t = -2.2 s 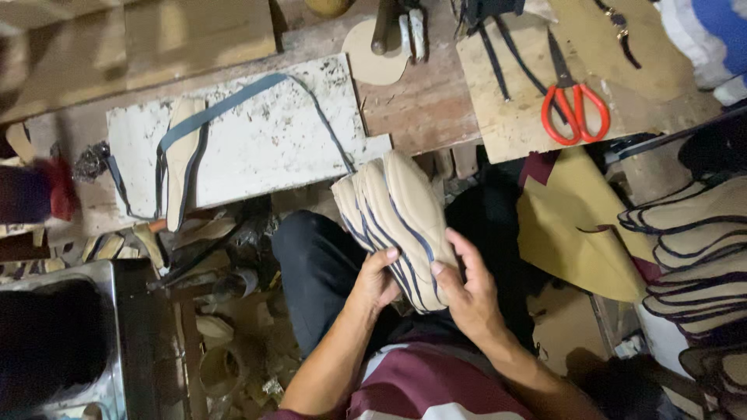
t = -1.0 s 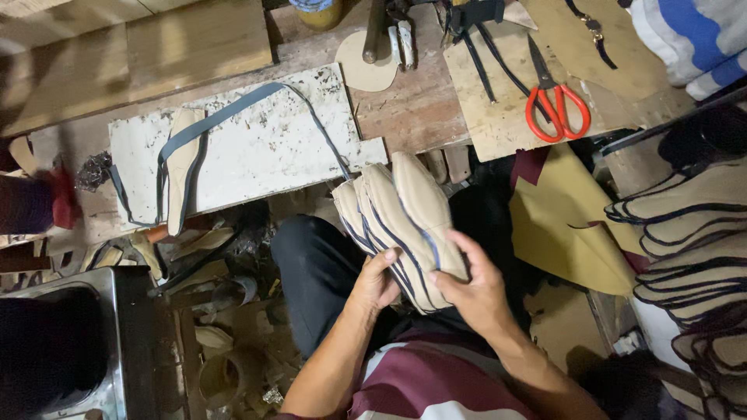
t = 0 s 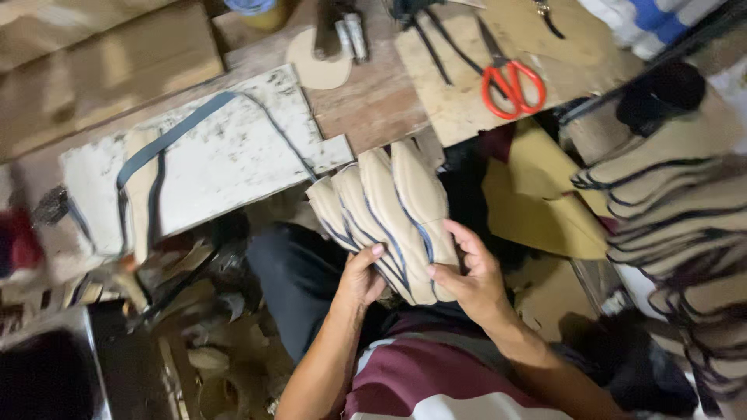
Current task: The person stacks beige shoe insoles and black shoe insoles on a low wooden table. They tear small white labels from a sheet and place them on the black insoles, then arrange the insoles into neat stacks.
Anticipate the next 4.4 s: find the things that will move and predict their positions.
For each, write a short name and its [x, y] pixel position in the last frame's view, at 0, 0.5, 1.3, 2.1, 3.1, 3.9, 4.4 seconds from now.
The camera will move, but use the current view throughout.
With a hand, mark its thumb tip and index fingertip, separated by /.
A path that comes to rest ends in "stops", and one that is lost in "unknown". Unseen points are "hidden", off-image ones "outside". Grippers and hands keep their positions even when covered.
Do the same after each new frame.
bunch of beige insoles: [388, 222] [412, 218] [405, 220] [418, 219] [421, 221] [440, 214] [424, 214]
left hand: [379, 250]/[389, 226] [415, 239]/[428, 217] [405, 236]/[417, 218] [418, 234]/[431, 219] [423, 236]/[435, 222] [443, 236]/[449, 217] [431, 235]/[441, 217]
right hand: [430, 268]/[443, 224] [616, 261]/[668, 240] [683, 183]/[725, 181] [706, 235]/outside [663, 236]/[693, 225] [481, 263]/[488, 230] [509, 251]/[513, 227]

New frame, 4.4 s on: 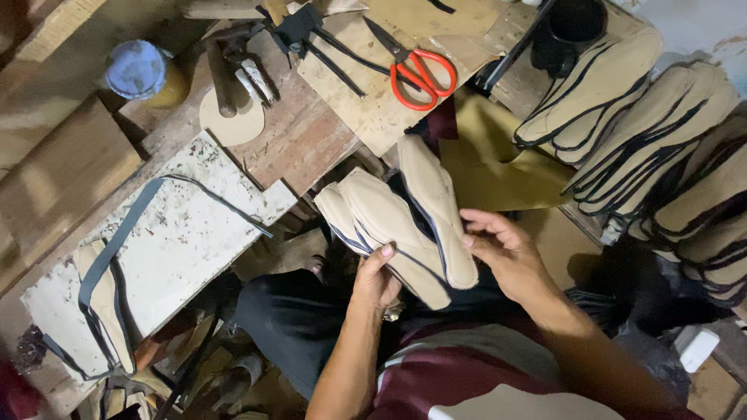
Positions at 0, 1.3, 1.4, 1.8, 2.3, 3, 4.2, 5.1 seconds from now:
bunch of beige insoles: [378, 231] [412, 233] [411, 235] [423, 231] [414, 225] [410, 236] [419, 220] [408, 217]
left hand: [389, 251]/[396, 227] [412, 247]/[419, 230] [411, 248]/[418, 231] [423, 248]/[430, 229] [410, 243]/[413, 219] [425, 246]/[426, 215] [433, 249]/[439, 224] [427, 245]/[428, 222]
right hand: [467, 241]/[463, 216] [740, 213]/outside [736, 209]/outside [480, 270]/[479, 239] [472, 263]/[469, 237] [573, 222]/[588, 197] [505, 237]/[505, 216] [526, 221]/[533, 207]

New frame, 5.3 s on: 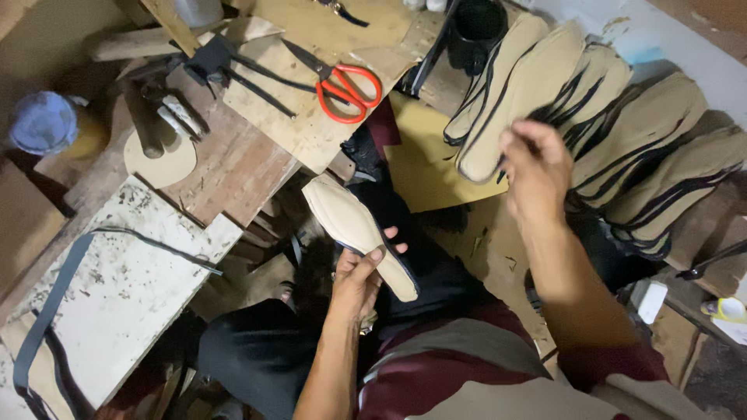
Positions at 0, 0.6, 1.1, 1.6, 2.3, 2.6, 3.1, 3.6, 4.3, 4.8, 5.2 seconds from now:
bunch of beige insoles: [356, 230] [354, 227] [376, 209] [376, 194] [372, 197] [382, 195] [387, 199] [391, 199] [370, 196] [381, 195] [506, 85]
stack of beige and black insoles: [677, 187] [677, 187] [677, 187] [677, 187] [677, 187] [677, 187] [733, 160] [700, 191] stops
left hand: [379, 253]/[379, 226] [376, 259]/[373, 223] [403, 241]/[397, 207] [398, 250]/[384, 216] [396, 252]/[388, 223] [409, 254]/[399, 223] [409, 256]/[398, 224] [397, 249]/[399, 223] [382, 215]/[394, 202] [387, 212]/[395, 194] [371, 234]/[386, 210]
right hand: [509, 137]/[517, 127] [542, 148]/[549, 136] [442, 202]/[443, 185] [468, 120]/[485, 89] [679, 183]/[692, 154] [650, 198]/[671, 163] [671, 204]/[674, 185] [438, 244]/[441, 207] [417, 256]/[417, 221] [417, 250]/[418, 200] [484, 145]/[514, 110]

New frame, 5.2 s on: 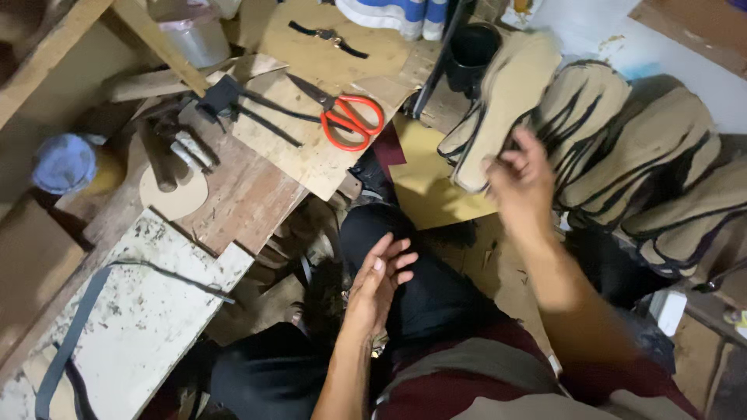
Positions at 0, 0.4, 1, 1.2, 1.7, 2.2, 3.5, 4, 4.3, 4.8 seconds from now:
single beige insole: [49, 383] [49, 383] outside outside [330, 308] [391, 312] [501, 190] [650, 175] outside outside
long gray strip: [84, 306] [84, 306] [84, 306] [71, 315] [341, 270] outside hidden hidden hidden hidden
left hand: [378, 261]/[392, 236] [320, 307]/[329, 279] outside outside [364, 366]/[329, 326] outside [278, 388]/[276, 382] outside/[195, 418] unknown
right hand: [485, 170]/[514, 135] [470, 167]/[491, 139] [478, 190]/[483, 173] [432, 224]/[434, 209] [337, 348]/[332, 303] [411, 322]/[391, 296] [514, 243]/[525, 203] [640, 228]/[663, 211] [704, 229]/outside [722, 225]/outside

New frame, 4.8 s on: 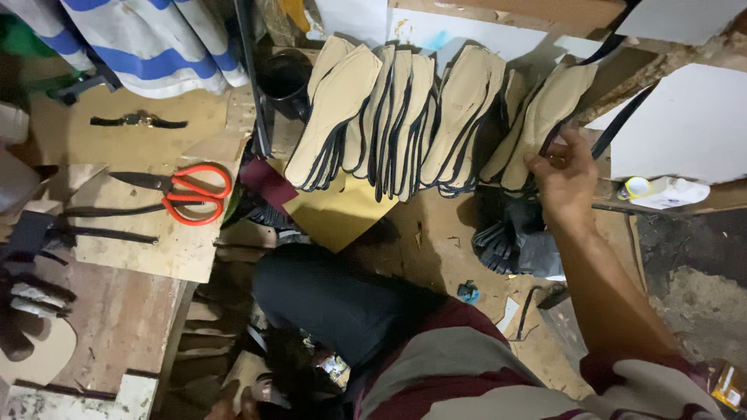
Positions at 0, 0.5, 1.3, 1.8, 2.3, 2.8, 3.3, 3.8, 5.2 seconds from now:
single beige insole: [549, 123] [526, 111] hidden hidden hidden hidden hidden hidden hidden
stack of beige and black insoles: [531, 131] [531, 131] [533, 118] [531, 132] [526, 136] [530, 120] [527, 124] [552, 144] outside
left hand: [238, 377]/[230, 373] [255, 380]/[246, 375] [262, 382]/[254, 375] [267, 385]/[264, 374] [267, 386]/[260, 378] [272, 378]/[262, 368] [271, 379]/[259, 370] [256, 403]/[239, 401] outside
right hand: [529, 155]/[552, 127] [507, 136]/[580, 110] [507, 135]/[584, 104] [516, 162]/[565, 96] [501, 156]/[547, 92] [487, 163]/[547, 87] [501, 161]/[541, 88] [537, 179]/[571, 113] outside

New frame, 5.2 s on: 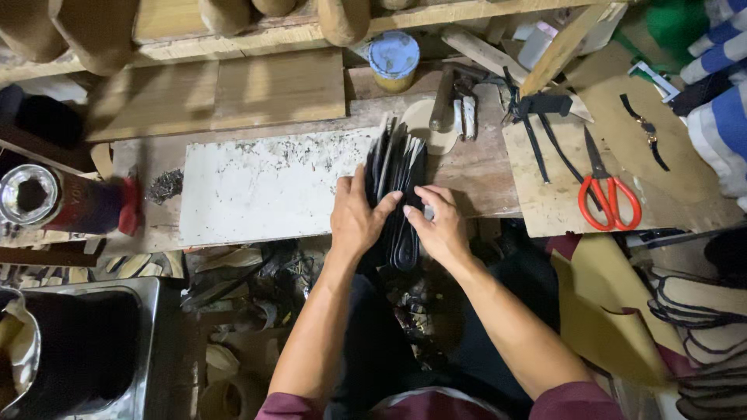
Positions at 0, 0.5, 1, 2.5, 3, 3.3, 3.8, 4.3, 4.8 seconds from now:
stack of beige and black insoles: [394, 187] [412, 177] [392, 183] [377, 208] [387, 210] [376, 211] [354, 202] [350, 184] [351, 185]
left hand: [401, 196]/[359, 166] [417, 206]/[379, 139] [409, 218]/[358, 144] [357, 215]/[388, 204] [381, 226]/[367, 212] [377, 230]/[363, 211] [367, 222]/[332, 194] [366, 229]/[320, 163] [366, 223]/[325, 166]
right hand: [409, 210]/[418, 188] [427, 213]/[430, 186] [393, 227]/[415, 152] [406, 243]/[404, 220] [400, 251]/[417, 220] [394, 249]/[409, 215] [383, 262]/[386, 222] [361, 219]/[361, 161] [389, 208]/[387, 179]

